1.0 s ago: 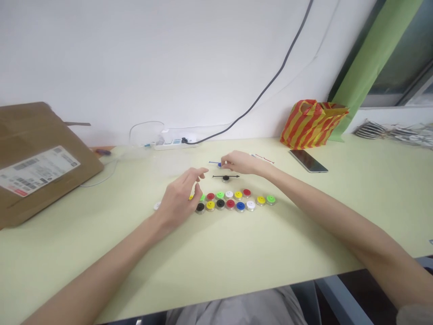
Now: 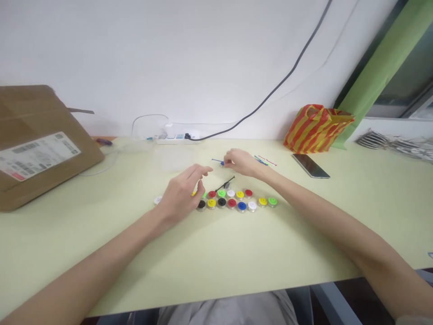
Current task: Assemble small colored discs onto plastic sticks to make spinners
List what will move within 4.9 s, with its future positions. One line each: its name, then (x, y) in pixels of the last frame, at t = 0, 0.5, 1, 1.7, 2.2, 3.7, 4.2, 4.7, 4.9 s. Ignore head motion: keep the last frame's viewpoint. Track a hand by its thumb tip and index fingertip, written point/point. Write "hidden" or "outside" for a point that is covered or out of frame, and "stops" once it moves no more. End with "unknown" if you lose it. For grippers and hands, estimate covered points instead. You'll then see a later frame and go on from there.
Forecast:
black arrow spinner: (225, 184) (225, 183) (225, 172) (223, 171) (222, 164) (227, 162) stops
red disc: (248, 192) (248, 192) (248, 192) (248, 192) (248, 192) (248, 192) (261, 180) (241, 193) (239, 195)
left hand: (200, 183)/(213, 174) (200, 183)/(213, 178) (200, 182)/(213, 179) (200, 184)/(211, 183) (199, 184)/(211, 184) (220, 198)/(237, 191) (213, 188)/(223, 181) (232, 201)/(235, 191) (233, 205)/(238, 193)
right hand: (226, 166)/(226, 169) (228, 183)/(226, 182) (229, 177)/(230, 174) (225, 170)/(225, 172) (222, 165)/(219, 162) (249, 194)/(245, 190) (261, 183)/(260, 183) (241, 201)/(242, 197) (243, 203)/(243, 197)

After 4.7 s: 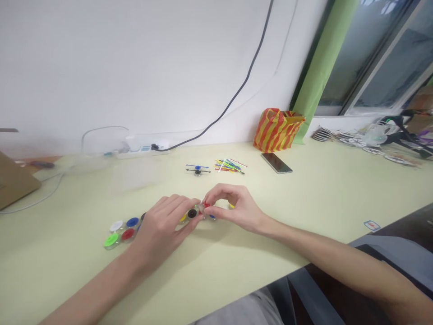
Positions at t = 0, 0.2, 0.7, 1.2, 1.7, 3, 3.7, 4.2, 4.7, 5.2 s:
red disc: (206, 205) (205, 207) (197, 209) (196, 208) (197, 208) (190, 201) (191, 203) (200, 210) (200, 214) (204, 219)
red plastic arrow stick: hidden hidden hidden hidden hidden (242, 184) (210, 189) (200, 210) (199, 216) (203, 225)
left hand: (199, 214)/(201, 204) (200, 218)/(204, 205) (193, 214)/(197, 211) (193, 212)/(194, 208) (194, 212)/(195, 209) (187, 207)/(193, 199) (191, 209)/(193, 199) (198, 215)/(202, 209) (200, 219)/(207, 212) (199, 222)/(209, 215)
right hand: (204, 214)/(207, 209) (204, 217)/(208, 209) (244, 163)/(240, 160) (243, 166)/(239, 160) (242, 164)/(238, 162) (252, 183)/(242, 183) (214, 192)/(219, 190) (205, 220)/(210, 206) (204, 223)/(211, 208) (206, 234)/(210, 212)

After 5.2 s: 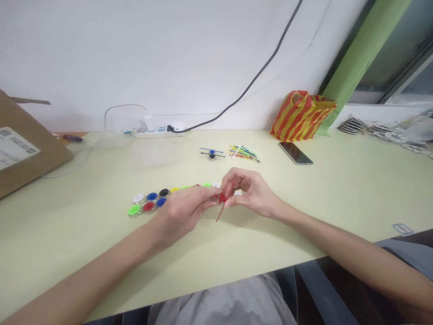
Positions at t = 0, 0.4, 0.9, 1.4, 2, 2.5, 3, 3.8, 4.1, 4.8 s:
red disc: (223, 198) (229, 209) (232, 213) (226, 149) (212, 162) hidden hidden (211, 158) stops
red plastic arrow stick: (224, 202) (232, 213) (233, 214) (230, 149) (211, 160) (205, 161) (208, 161) (210, 157) stops
yellow disc: (224, 186) (224, 186) (224, 186) (224, 186) (224, 186) (224, 186) (224, 186) (233, 178) (216, 177) (207, 185)
left hand: (214, 202)/(225, 196) (221, 210)/(232, 209) (223, 213)/(234, 212) (204, 193)/(214, 175) (191, 189)/(207, 175) (191, 187)/(209, 174) (193, 185)/(209, 175) (199, 186)/(211, 178) (210, 191)/(211, 178) (201, 188)/(209, 184)
right hand: (223, 213)/(225, 193) (230, 229)/(226, 201) (229, 226)/(230, 206) (226, 152)/(229, 148) (214, 164)/(215, 164) (208, 164)/(209, 160) (212, 160)/(213, 162) (233, 177)/(235, 179) (218, 176)/(220, 179) (257, 154)/(252, 148)

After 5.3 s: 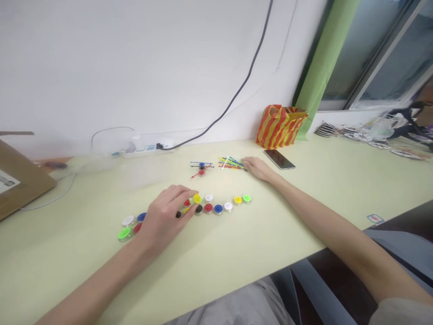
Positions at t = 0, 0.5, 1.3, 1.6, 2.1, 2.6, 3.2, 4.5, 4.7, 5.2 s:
yellow plastic arrow stick: hidden hidden (235, 165) (232, 163) (235, 162) (225, 166) (194, 199) (198, 200) (197, 202) (197, 205)
left hand: (194, 202)/(199, 198) (196, 202)/(198, 200) (198, 204)/(199, 202) (198, 204)/(199, 202) (198, 204)/(199, 202) (196, 205)/(198, 203) (196, 204)/(198, 202) (198, 206)/(202, 205) (197, 207)/(200, 209) (197, 210)/(200, 209)
right hand: (245, 162)/(241, 163) (244, 163)/(238, 161) (240, 167)/(238, 167) (241, 166)/(240, 168) (242, 162)/(240, 163) (229, 163)/(228, 165) (202, 199)/(208, 204) (203, 201)/(211, 209) (202, 203)/(211, 210) (201, 208)/(211, 213)

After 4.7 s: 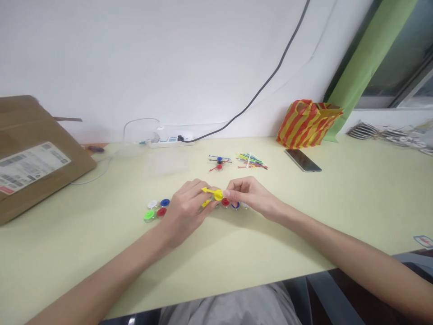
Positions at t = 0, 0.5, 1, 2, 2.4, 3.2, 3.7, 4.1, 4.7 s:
yellow disc: (219, 195) (219, 197) (221, 196) (224, 191) (217, 162) (221, 169) (221, 173) (222, 172) (224, 170)
yellow plastic arrow stick: (217, 193) (219, 195) (220, 194) (223, 187) (214, 160) (219, 168) (218, 171) (215, 172) (224, 169)
left hand: (216, 198)/(219, 200) (215, 201)/(219, 200) (213, 201)/(220, 199) (217, 198)/(217, 200) (203, 184)/(207, 170) (201, 183)/(209, 180) (203, 185)/(212, 183) (204, 186)/(212, 184) (220, 202)/(231, 194)
right hand: (223, 195)/(230, 204) (221, 199)/(230, 206) (217, 197)/(227, 206) (219, 195)/(222, 196) (218, 162)/(218, 166) (228, 169)/(225, 172) (222, 171)/(220, 173) (221, 169)/(218, 171) (229, 167)/(223, 170)

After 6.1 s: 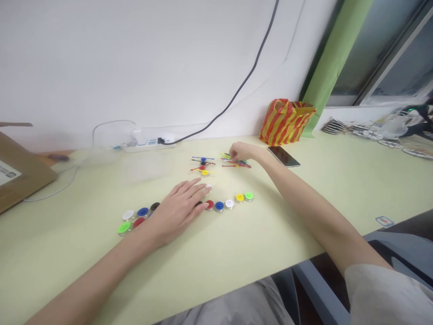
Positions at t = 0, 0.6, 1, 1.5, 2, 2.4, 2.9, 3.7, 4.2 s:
white plastic arrow stick: (233, 157) (228, 149) (210, 184) (209, 192) (209, 192) (212, 191) (211, 178) (178, 181) (174, 180)
white disc: (210, 194) (210, 194) (210, 194) (210, 194) (210, 194) (210, 194) (214, 181) (180, 185) (173, 184)
left hand: (207, 204)/(215, 191) (209, 207)/(217, 189) (199, 200)/(207, 189) (194, 195)/(200, 195) (194, 195)/(200, 195) (193, 194)/(200, 195) (188, 187)/(193, 189) (187, 182)/(193, 191) (177, 183)/(185, 194)
right hand: (235, 162)/(234, 161) (226, 150)/(223, 151) (216, 187)/(214, 186) (212, 198)/(211, 193) (211, 197)/(209, 195) (213, 196)/(209, 195) (218, 185)/(213, 182) (184, 190)/(186, 183) (182, 181)/(176, 187)

